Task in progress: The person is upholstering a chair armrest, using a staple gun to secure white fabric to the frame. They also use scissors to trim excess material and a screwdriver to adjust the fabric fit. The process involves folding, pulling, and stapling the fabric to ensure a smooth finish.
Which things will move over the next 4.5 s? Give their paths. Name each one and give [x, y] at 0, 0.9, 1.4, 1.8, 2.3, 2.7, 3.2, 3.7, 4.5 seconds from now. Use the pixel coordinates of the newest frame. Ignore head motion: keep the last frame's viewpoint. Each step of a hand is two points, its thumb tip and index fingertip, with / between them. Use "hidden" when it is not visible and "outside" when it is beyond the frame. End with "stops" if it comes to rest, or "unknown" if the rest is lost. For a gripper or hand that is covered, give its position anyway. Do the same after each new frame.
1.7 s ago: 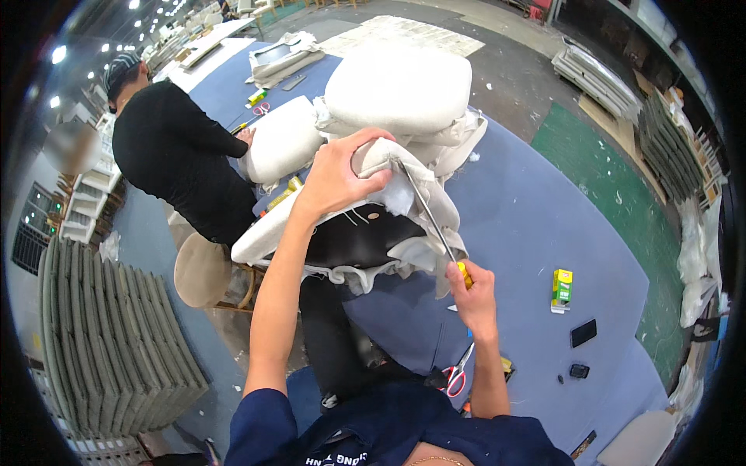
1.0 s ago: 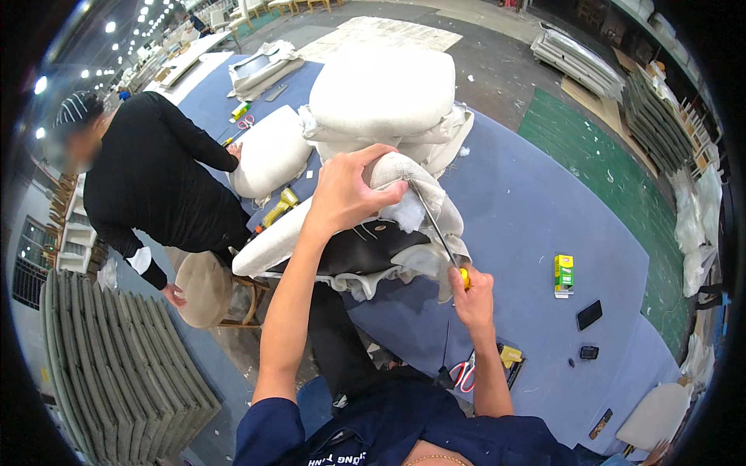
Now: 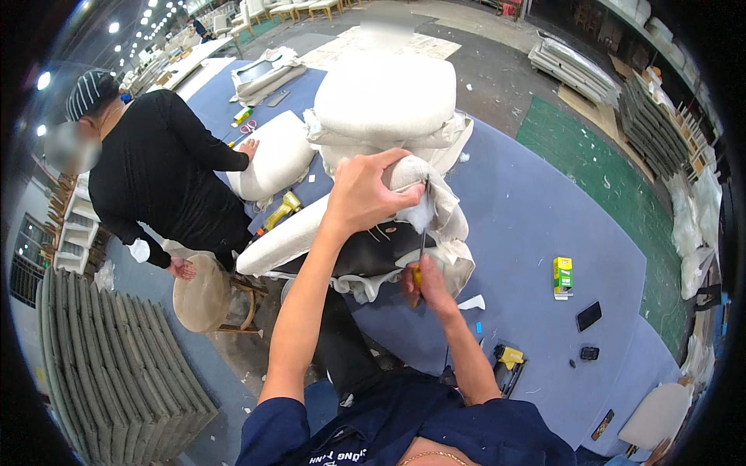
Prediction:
white fabric-covered chair cushion with black backing: [373, 235] [356, 250] [372, 262] [388, 285] [416, 230] [418, 195] [413, 210] [376, 282] [407, 284]
yellow-handled screwdriver: [421, 254] [493, 262] [470, 322] stops
left hand: [420, 190]/[410, 162] [424, 199]/[409, 162] [442, 242]/[445, 209] [441, 246]/[438, 201] [420, 167]/[422, 175] [402, 145]/[405, 157] [418, 191]/[400, 155] [421, 234]/[418, 228] [441, 261]/[431, 216]
right hand: [425, 252]/[412, 289] [510, 247]/[490, 261] [536, 226]/[532, 204] [450, 236]/[458, 210] [430, 176]/[441, 190] [417, 154]/[422, 172] [418, 171]/[434, 192] [439, 225]/[463, 237] [453, 283]/[454, 280]

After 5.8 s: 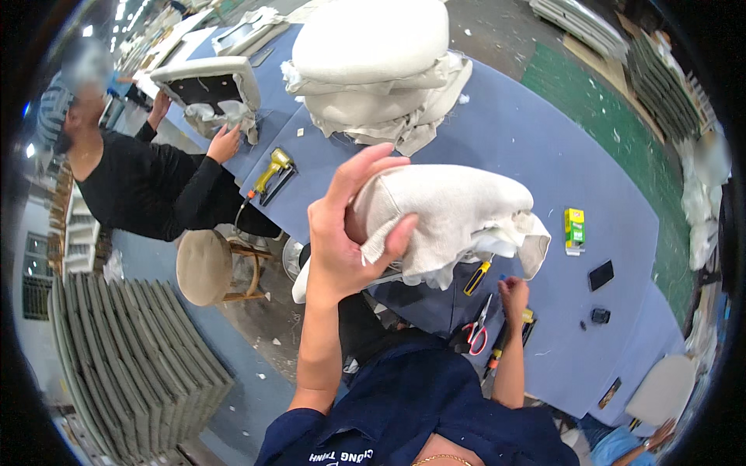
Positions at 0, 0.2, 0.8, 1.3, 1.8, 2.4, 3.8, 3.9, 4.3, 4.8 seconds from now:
white fabric-covered chair cushion with black backing: [431, 227] [432, 236] [399, 299] [384, 296] [388, 289] [389, 250] [414, 242] [412, 243] [388, 267] [401, 261]
small blue plastic piece: [565, 249] [580, 242] [492, 314] [563, 293] [550, 280] [545, 275] stops
yellow pneumatic staple gun: [513, 332] [513, 332] [513, 332] [513, 332] [513, 332] [525, 346] [540, 305] [542, 304] [505, 443] [545, 332]
left hand: [413, 216]/[382, 146] [435, 244]/[401, 160] [489, 337]/[472, 256] [488, 338]/[481, 271] [445, 293]/[434, 226] [420, 220]/[401, 152] [423, 223]/[410, 147] [425, 228]/[416, 153] [449, 243]/[442, 156] [445, 246]/[469, 179]
right hand: [502, 282]/[507, 284] [573, 244]/[569, 251] [488, 303]/[502, 310] [568, 277]/[572, 283] [526, 296]/[533, 293] [531, 326]/[540, 319] [511, 267]/[494, 240] [513, 267]/[498, 239] [538, 285]/[532, 253] [542, 322]/[551, 307]

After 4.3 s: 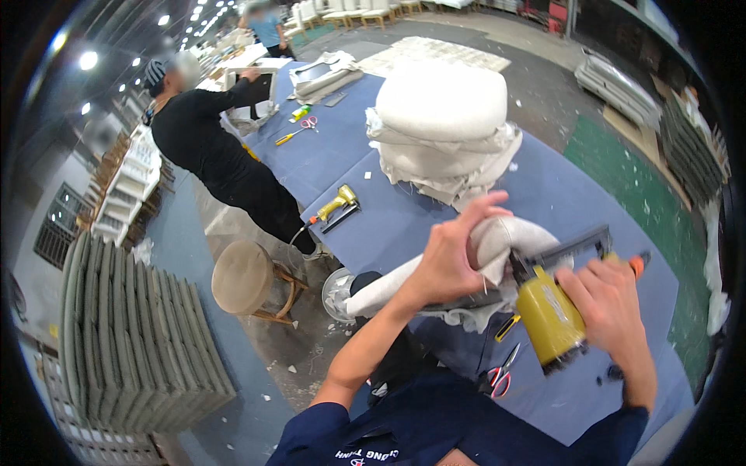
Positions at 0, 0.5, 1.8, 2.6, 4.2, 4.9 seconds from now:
white fabric-covered chair cushion with black backing: [455, 280] [466, 274] [500, 256] [480, 246] [528, 267] [521, 263]
yellow pneumatic staple gun: [565, 297] [564, 374] [556, 369] stops
thin black metal rod tool: hidden hidden [481, 352] [481, 352] [481, 352] [534, 327]
left hand: [502, 265]/[504, 199] [498, 268]/[522, 214] [512, 186]/[506, 194] [520, 177]/[508, 182] [511, 208]/[497, 208] [511, 196]/[497, 198]
right hand: [566, 302]/[562, 275] [562, 376]/[573, 362] [504, 306]/[512, 297] [498, 311]/[498, 311] [527, 321]/[528, 322] [535, 338]/[521, 345]

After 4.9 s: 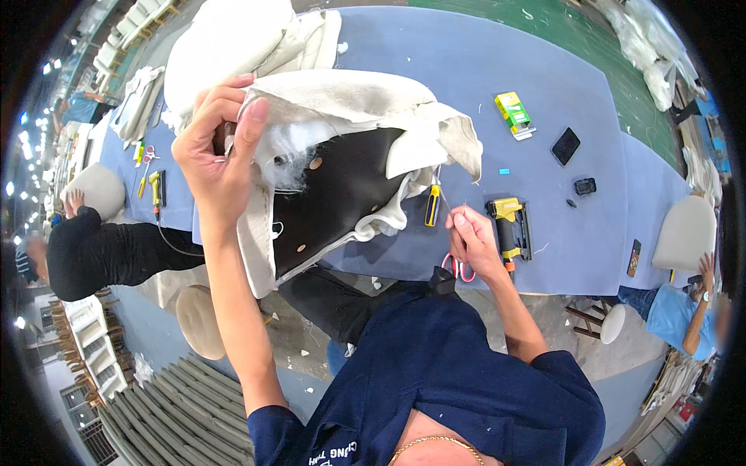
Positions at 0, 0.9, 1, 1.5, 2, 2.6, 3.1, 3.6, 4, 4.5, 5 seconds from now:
white fabric-covered chair cushion with black backing: [344, 169] [309, 181] [309, 184] [328, 179] [330, 180] [349, 247] [351, 266] [352, 279] [341, 278] [367, 274] [381, 276]
thin black metal rod tool: [446, 204] [359, 169] [359, 178] [355, 188] hidden hidden hidden hidden hidden hidden hidden
left hand: [267, 106]/[252, 123] [275, 138]/[256, 156] [276, 144]/[257, 161] [296, 179]/[275, 189] [314, 267]/[301, 245] [361, 372]/[363, 231] [419, 352]/[379, 247] [424, 353]/[396, 255] [422, 339]/[389, 245] [455, 352]/[407, 267] [467, 360]/[421, 275]
right hand: [455, 216]/[446, 231] [382, 185]/[374, 171] [379, 184]/[377, 177] [356, 195]/[360, 187] [363, 216]/[366, 208] [400, 298]/[421, 280] [440, 326]/[460, 298] [465, 335]/[465, 308] [434, 330]/[446, 310] [494, 342]/[506, 336] [490, 332]/[509, 328]

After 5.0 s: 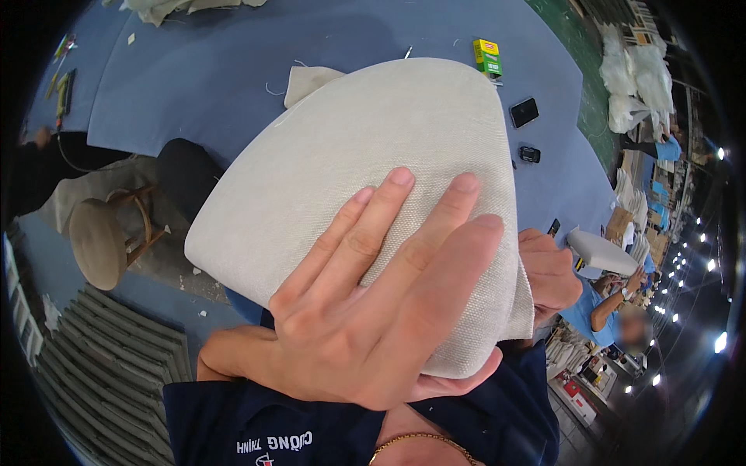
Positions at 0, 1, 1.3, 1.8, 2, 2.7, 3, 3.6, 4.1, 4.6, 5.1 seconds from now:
white fabric-covered chair cushion with black backing: [367, 198] [415, 211] [411, 219] [396, 228] [398, 224] [445, 237] [439, 247] [436, 254] [395, 203] [423, 61] [380, 39]
thin black metal rod tool: hidden hidden hidden hidden hidden hidden hidden hidden [520, 240] [548, 179] [431, 46]
left hand: [472, 331]/[456, 213] [455, 349]/[472, 221] [440, 352]/[463, 250] [431, 357]/[450, 288] [436, 356]/[458, 296] [415, 361]/[511, 334] [430, 363]/[505, 335] [426, 357]/[497, 316] [405, 235]/[430, 133] outside outside
right hand: [498, 297]/[500, 290] [483, 309]/[480, 321] [464, 319]/[474, 318] [465, 310]/[474, 314] [457, 319]/[470, 311] [442, 333]/[456, 320] [442, 335]/[454, 325] [445, 321]/[455, 319] [507, 243]/[499, 242] [535, 191]/[508, 203] [454, 85]/[452, 99]

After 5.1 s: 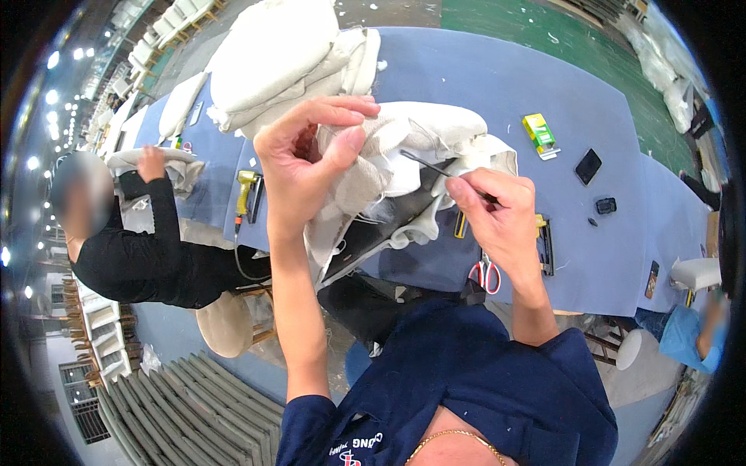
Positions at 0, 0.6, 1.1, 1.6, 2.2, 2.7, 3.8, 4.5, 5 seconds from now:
white fabric-covered chair cushion with black backing: [390, 184] [394, 193] [395, 215] [376, 238] [368, 248] [373, 243] [414, 159] [372, 149] [346, 202]
thin black metal rod tool: [434, 167] hidden hidden hidden hidden hidden [584, 194] [418, 164] [412, 123]
left hand: [360, 133]/[361, 120] [372, 210]/[363, 171] [400, 252]/[391, 213] [426, 279]/[417, 235] [445, 293]/[438, 245] [453, 290]/[442, 240] [329, 113]/[324, 123] [344, 121]/[294, 82] [372, 93]/[353, 87]
right hand: [452, 185]/[460, 192] [422, 208]/[435, 213] [450, 235]/[459, 234] [471, 258]/[481, 246] [477, 282]/[492, 266] [484, 283]/[493, 265] [584, 205]/[576, 218] [402, 172]/[405, 163] [388, 134]/[395, 149]

